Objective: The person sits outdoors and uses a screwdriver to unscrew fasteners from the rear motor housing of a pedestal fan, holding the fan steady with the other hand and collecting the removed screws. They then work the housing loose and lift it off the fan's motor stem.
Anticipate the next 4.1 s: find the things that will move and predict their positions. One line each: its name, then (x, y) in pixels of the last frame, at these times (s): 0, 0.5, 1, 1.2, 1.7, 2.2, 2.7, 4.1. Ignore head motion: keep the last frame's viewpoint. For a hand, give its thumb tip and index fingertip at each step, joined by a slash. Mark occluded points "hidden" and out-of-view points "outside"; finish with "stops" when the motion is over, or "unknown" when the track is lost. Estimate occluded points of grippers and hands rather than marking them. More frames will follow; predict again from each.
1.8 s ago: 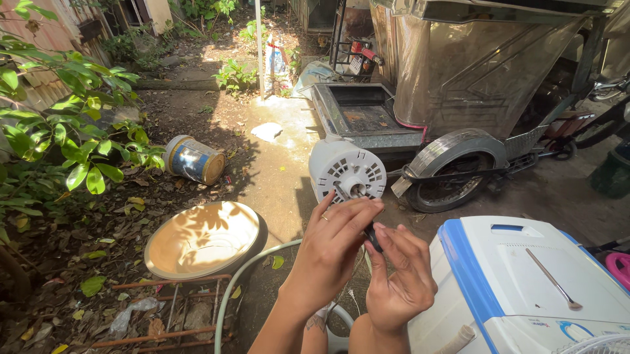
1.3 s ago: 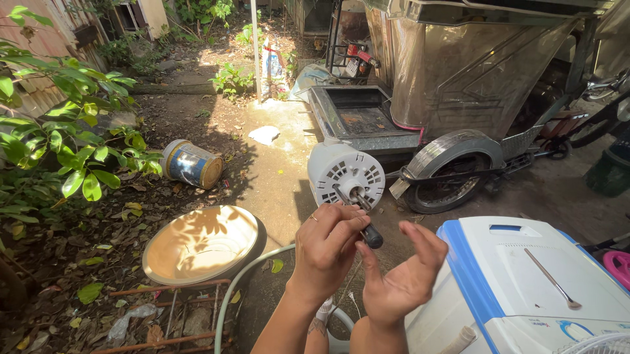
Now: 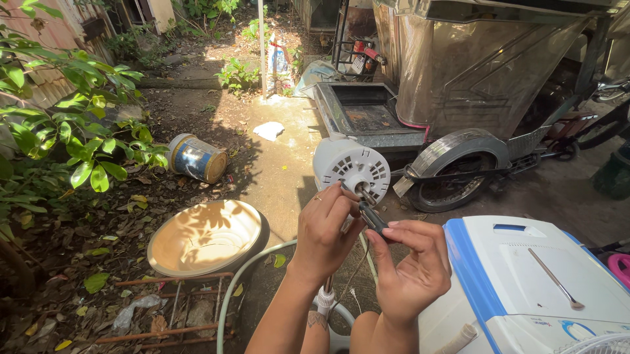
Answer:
black-handled screwdriver: (368, 211) (372, 219) (366, 210) (363, 211) (374, 215) (369, 212) (381, 222) (375, 219)
left hand: (362, 217)/(355, 206) (362, 218)/(375, 201) (362, 215)/(352, 205) (365, 218)/(355, 198) (368, 221)/(371, 204) (367, 222)/(364, 195) (372, 224)/(377, 209) (371, 229)/(381, 204)
right hand: (367, 233)/(389, 230) (371, 241)/(378, 231) (364, 227)/(389, 223) (365, 234)/(386, 226) (373, 246)/(378, 227) (380, 237)/(396, 222) (367, 245)/(393, 216) (377, 239)/(389, 224)

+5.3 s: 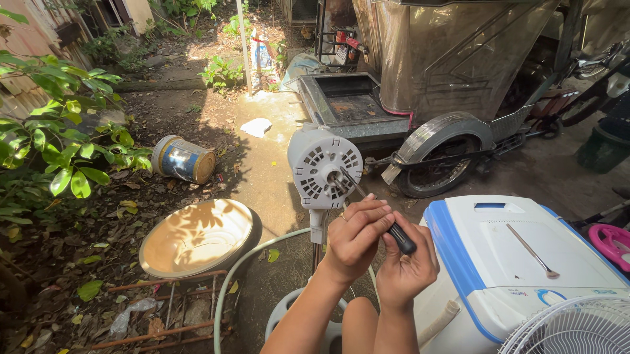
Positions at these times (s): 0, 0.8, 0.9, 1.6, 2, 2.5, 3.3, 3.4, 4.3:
black-handled screwdriver: (382, 215) (377, 196) (378, 195) (362, 172) (360, 174) (363, 173) (365, 180) stops
left hand: (389, 228)/(393, 213) (373, 200)/(379, 188) (372, 201)/(379, 187) (352, 176)/(361, 152) (355, 181)/(357, 162) (358, 182)/(359, 157) (365, 185)/(362, 164) (367, 190)/(364, 162) (360, 182)/(362, 168)
right hand: (384, 229)/(398, 214) (375, 202)/(385, 189) (375, 201)/(385, 188) (356, 178)/(365, 161) (356, 203)/(384, 173) (378, 192)/(377, 170) (374, 200)/(381, 183) (380, 199)/(381, 179) (376, 200)/(388, 185)

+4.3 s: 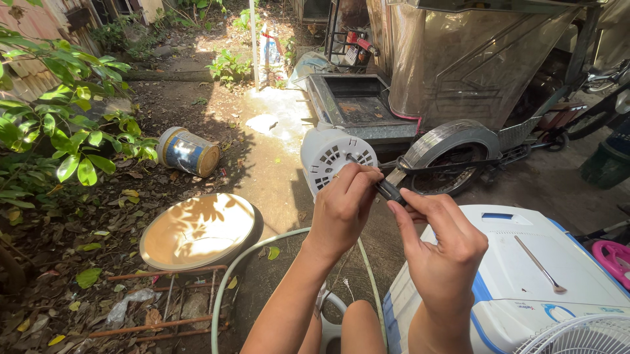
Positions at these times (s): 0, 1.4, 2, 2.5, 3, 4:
black-handled screwdriver: (382, 186) (396, 189) (380, 197) (384, 205) (385, 197) (389, 202)
left hand: (374, 186)/(379, 172) (379, 196)/(398, 174) (378, 197)/(376, 182) (377, 201)/(385, 184) (375, 204)/(387, 179) (382, 208)/(397, 187)
right hand: (391, 206)/(405, 192) (399, 211)/(398, 193) (380, 215)/(397, 199) (381, 225)/(388, 198) (389, 218)/(394, 203) (388, 217)/(392, 201)

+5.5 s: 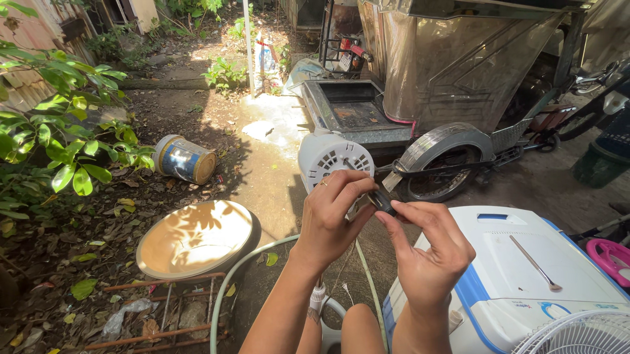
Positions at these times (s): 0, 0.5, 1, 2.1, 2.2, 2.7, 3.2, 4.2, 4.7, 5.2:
black-handled screwdriver: (377, 197) (381, 199) (376, 186) (398, 200) (406, 207) (397, 182) (405, 170) (397, 193) (410, 204) (389, 232)
small silver screw: hidden hidden hidden hidden hidden hidden hidden (353, 191) (352, 197) (346, 240)
left hand: (374, 208)/(373, 183) (376, 203)/(379, 183) (375, 204)/(367, 165) (344, 233)/(342, 221) (337, 228)/(346, 218) (348, 207)/(372, 189) (344, 194)/(367, 174) (341, 197)/(364, 183) (343, 201)/(361, 192) (338, 231)/(350, 226)
right hand: (379, 215)/(398, 203) (381, 219)/(406, 195) (389, 209)/(394, 189) (408, 207)/(408, 199) (420, 212)/(417, 203) (402, 181)/(404, 176) (411, 168)/(411, 164) (400, 191)/(400, 187) (423, 201)/(418, 198) (391, 236)/(396, 229)

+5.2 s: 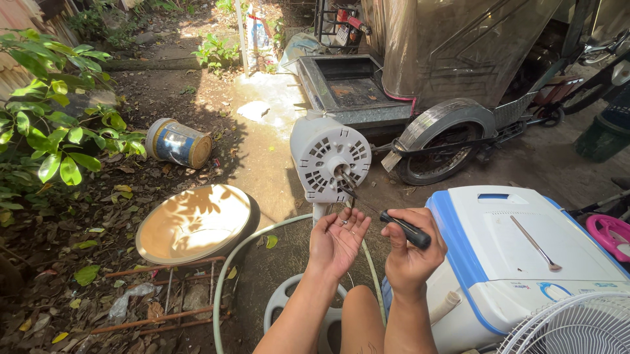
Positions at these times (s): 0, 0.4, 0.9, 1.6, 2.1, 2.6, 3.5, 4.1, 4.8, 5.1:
black-handled screwdriver: (386, 217) (376, 209) (383, 201) (381, 194) (370, 211) (375, 214) (370, 222) (363, 217) (384, 215) (370, 219)
left hand: (336, 215)/(348, 209) (335, 202)/(361, 189) (337, 202)/(362, 190) (339, 201)/(363, 190) (337, 202)/(361, 191) (337, 200)/(362, 188) (339, 201)/(362, 189) (336, 200)/(360, 189) (339, 203)/(361, 191) (335, 216)/(360, 202)
right hand: (389, 222)/(393, 213) (375, 211)/(382, 203) (385, 203)/(389, 194) (382, 198)/(388, 187) (362, 220)/(374, 204) (367, 223)/(380, 206) (359, 235)/(374, 218) (354, 229)/(368, 209) (386, 227)/(393, 210) (363, 238)/(378, 216)

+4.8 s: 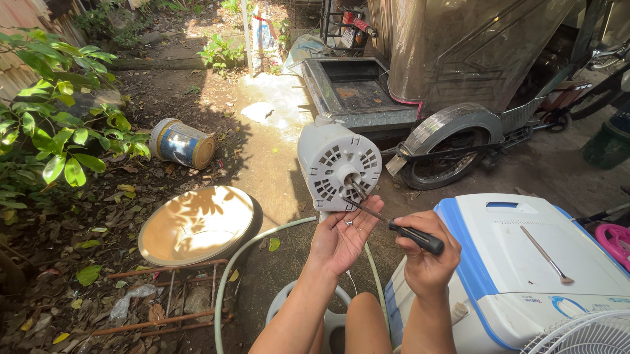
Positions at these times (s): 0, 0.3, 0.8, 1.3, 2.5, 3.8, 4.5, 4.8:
black-handled screwdriver: (393, 225) (379, 230) (361, 190) (370, 196) outside (378, 351) (427, 281) (457, 246)
small silver screw: (348, 223) (345, 239) (340, 207) (340, 207) hidden (325, 353) (353, 294) (358, 257)
small silver screw: hidden hidden hidden hidden hidden (329, 346) (356, 290) (360, 249)
left hand: (345, 210)/(367, 198) (341, 223)/(367, 209) (336, 190)/(345, 196) (332, 194)/(359, 186) outside (322, 328)/(344, 318) (358, 276)/(375, 257) (358, 239)/(379, 220)
right hand: (395, 238)/(402, 220) (371, 249)/(387, 227) (351, 201)/(366, 184) (366, 213)/(377, 191) outside/(358, 353) (347, 352)/(349, 342) (421, 286)/(417, 265) (472, 267)/(464, 235)

